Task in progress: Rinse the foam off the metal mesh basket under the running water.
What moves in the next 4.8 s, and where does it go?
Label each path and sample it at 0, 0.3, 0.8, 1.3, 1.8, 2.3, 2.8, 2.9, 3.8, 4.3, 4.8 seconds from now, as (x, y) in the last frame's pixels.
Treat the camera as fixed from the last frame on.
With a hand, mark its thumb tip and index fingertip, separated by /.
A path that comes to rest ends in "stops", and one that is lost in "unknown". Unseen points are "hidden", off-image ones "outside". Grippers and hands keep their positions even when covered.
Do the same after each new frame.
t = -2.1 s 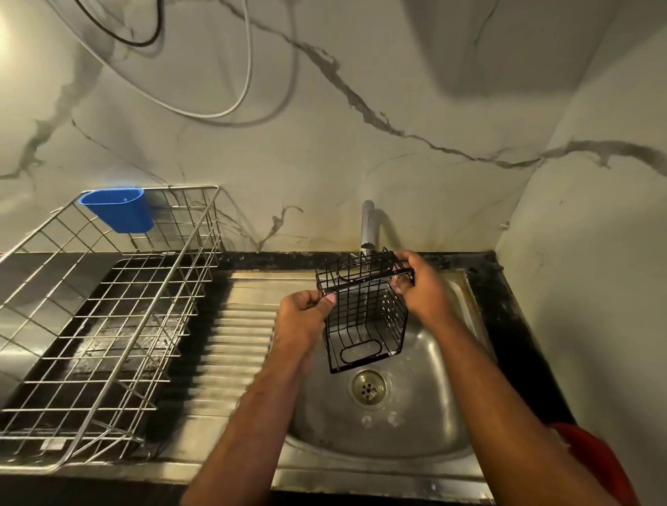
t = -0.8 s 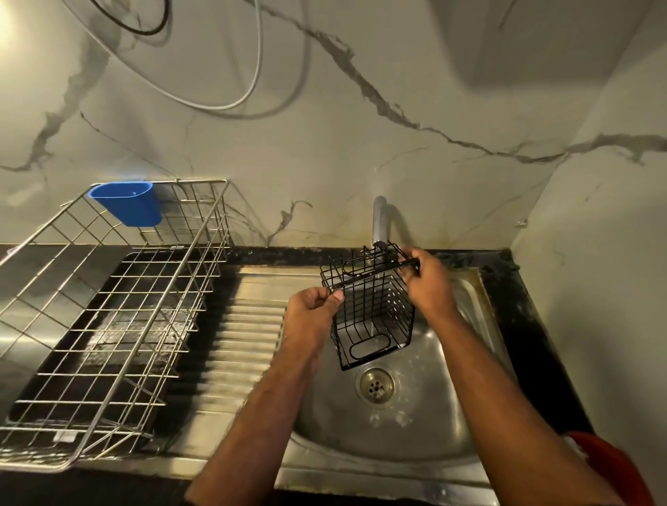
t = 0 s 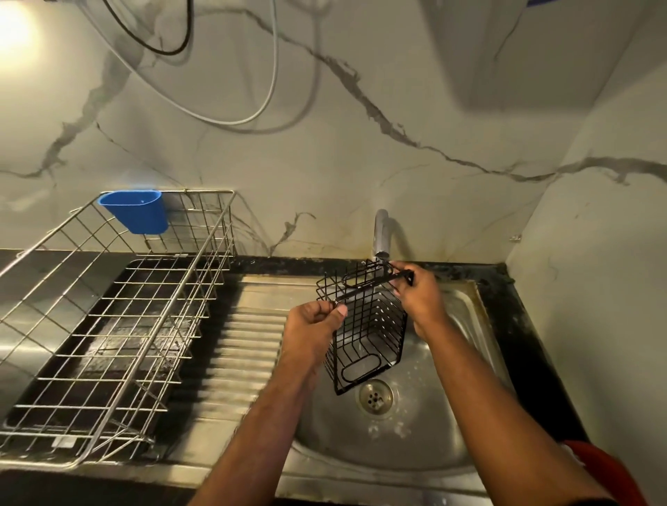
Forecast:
left hand: (345, 306)/(344, 314) (350, 310)/(346, 319) (354, 320)/(345, 330) (350, 317)/(337, 328) (336, 304)/(339, 319) (332, 295)/(338, 312) (342, 290)/(344, 308) (349, 290)/(350, 311) (331, 281)/(331, 293) (351, 290)/(351, 302) (345, 293)/(345, 309)

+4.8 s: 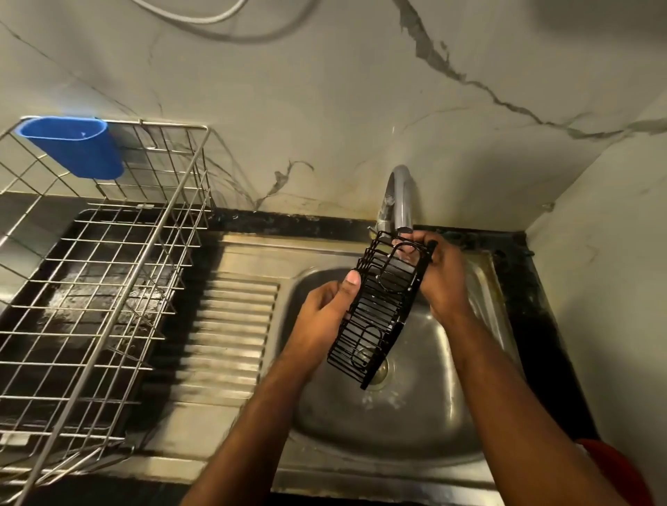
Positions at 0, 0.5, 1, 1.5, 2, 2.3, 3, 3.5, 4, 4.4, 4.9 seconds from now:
black wire mesh basket: (380, 307) (393, 304) (384, 304) (385, 299) (390, 299) (394, 299) (383, 295) (380, 294) (372, 297) (372, 298) (369, 306)
left hand: (356, 280)/(356, 300) (363, 277)/(371, 295) (358, 261)/(366, 288) (356, 276)/(361, 300) (358, 277)/(369, 303) (362, 274)/(371, 304) (351, 267)/(354, 299) (343, 266)/(350, 299) (334, 268)/(345, 300) (339, 267)/(342, 307) (335, 268)/(344, 283)
right hand: (408, 251)/(407, 240) (416, 253)/(416, 236) (408, 253)/(411, 233) (407, 252)/(413, 233) (410, 252)/(412, 233) (419, 254)/(422, 235) (409, 251)/(412, 233) (408, 248)/(410, 234) (397, 248)/(402, 236) (389, 243)/(396, 234) (405, 258)/(404, 244)

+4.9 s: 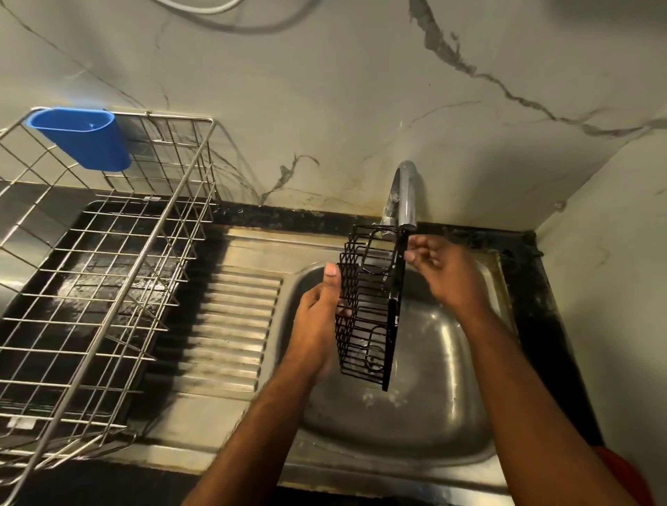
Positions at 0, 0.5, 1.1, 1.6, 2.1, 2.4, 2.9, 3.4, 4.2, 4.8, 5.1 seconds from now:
black wire mesh basket: (370, 304) (380, 307) (388, 300) (386, 296) (373, 306) (369, 310) (348, 317) (350, 298) (330, 279) (336, 277) (339, 287)
left hand: (336, 264)/(346, 280) (345, 269)/(355, 283) (380, 287)/(367, 316) (375, 289)/(371, 307) (332, 264)/(353, 278) (296, 266)/(320, 293) (280, 280)/(325, 293) (297, 274)/(333, 280) (266, 282)/(308, 307) (267, 288)/(286, 290) (245, 291)/(282, 316)
right hand: (408, 256)/(408, 242) (417, 256)/(416, 246) (417, 253)/(413, 243) (418, 250)/(415, 237) (407, 247)/(408, 241) (398, 242)/(389, 239) (391, 234)/(394, 233) (397, 288)/(391, 291) (382, 244)/(371, 254) (422, 226)/(399, 239) (406, 233)/(399, 229)

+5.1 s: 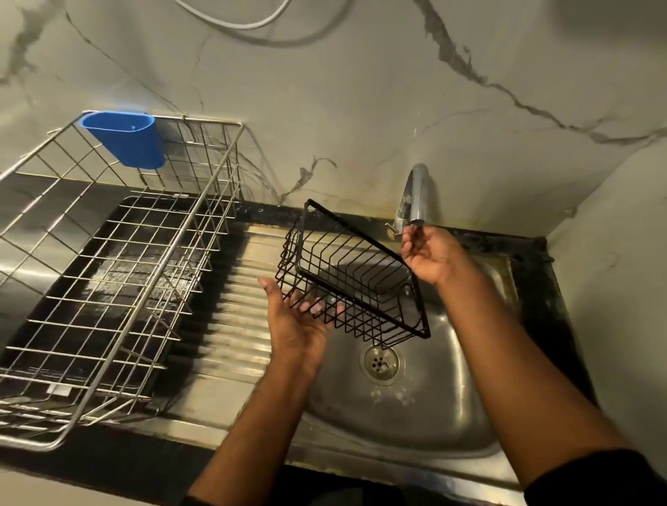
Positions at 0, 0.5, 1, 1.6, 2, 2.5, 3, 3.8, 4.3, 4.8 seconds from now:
black wire mesh basket: (352, 276) (377, 307) (404, 338) (406, 324) (397, 310) (392, 319) (386, 319) (395, 326) (399, 323) (391, 327)
left hand: (266, 276)/(299, 300) (290, 292)/(332, 301) (365, 283)/(404, 301) (407, 288)/(410, 304) (395, 268)/(400, 284) (396, 248)/(391, 275) (390, 242)/(388, 272) (398, 258)/(396, 286) (402, 270)/(394, 292) (388, 283)/(393, 282)
right hand: (418, 231)/(410, 227) (410, 234)/(394, 237) (423, 245)/(407, 260) (452, 277)/(435, 278) (438, 255)/(427, 258) (429, 248)/(421, 248) (423, 246)/(417, 245) (436, 253)/(425, 255) (442, 259)/(434, 250) (426, 249)/(418, 245)

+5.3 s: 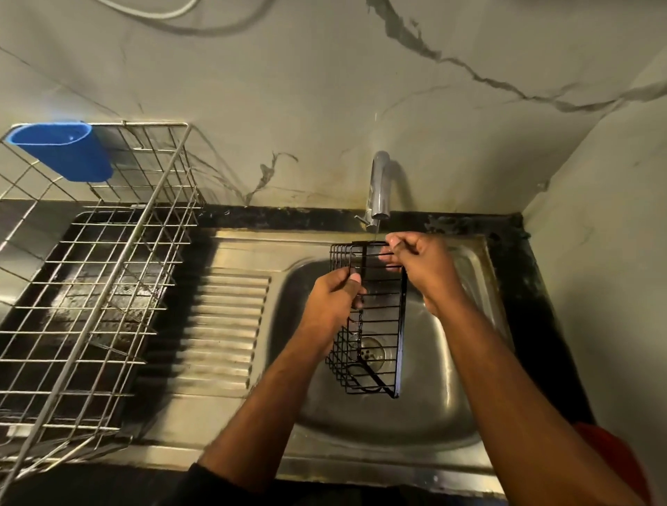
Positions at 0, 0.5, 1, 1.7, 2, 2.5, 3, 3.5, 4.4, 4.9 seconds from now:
black wire mesh basket: (367, 318) (367, 308) (364, 332) (351, 308) (358, 294) (329, 270) (343, 272) (332, 273) (330, 282) (323, 283)
left hand: (355, 275)/(365, 279) (355, 272)/(362, 288) (352, 285)/(362, 305) (341, 283)/(362, 289) (353, 274)/(365, 280) (278, 243)/(285, 257) (308, 242)/(298, 256) (281, 248)/(296, 262) (275, 271)/(295, 280) (266, 281)/(284, 288)
right hand: (394, 240)/(388, 235) (402, 246)/(398, 241) (410, 255)/(391, 258) (393, 252)/(377, 254) (392, 231)/(372, 247) (366, 225)/(364, 229) (367, 226)/(364, 220) (380, 219)/(367, 215) (370, 248)/(364, 234) (382, 232)/(362, 246)

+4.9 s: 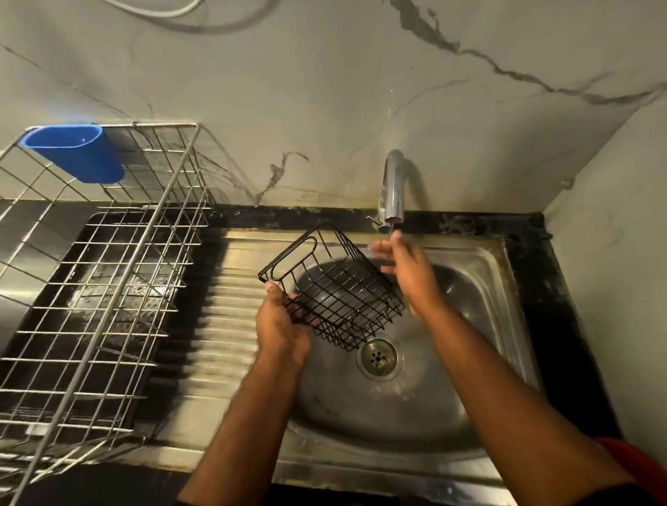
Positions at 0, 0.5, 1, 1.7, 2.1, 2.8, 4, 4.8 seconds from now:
black wire mesh basket: (333, 287) (343, 289) (365, 291) (346, 280) (338, 279) (334, 268) (340, 293) (373, 276)
left hand: (276, 284)/(294, 292) (278, 290)/(304, 288) (297, 296)/(321, 298) (284, 299)/(305, 292) (279, 300)/(299, 294) (267, 296)/(294, 284) (292, 279)/(313, 291) (344, 242)/(357, 262)
right hand: (395, 235)/(374, 249) (382, 219)/(376, 218) (380, 228)/(370, 240) (401, 219)/(386, 220) (398, 215)/(388, 214) (310, 260)/(306, 224) (386, 227)/(373, 225) (406, 239)/(403, 238)

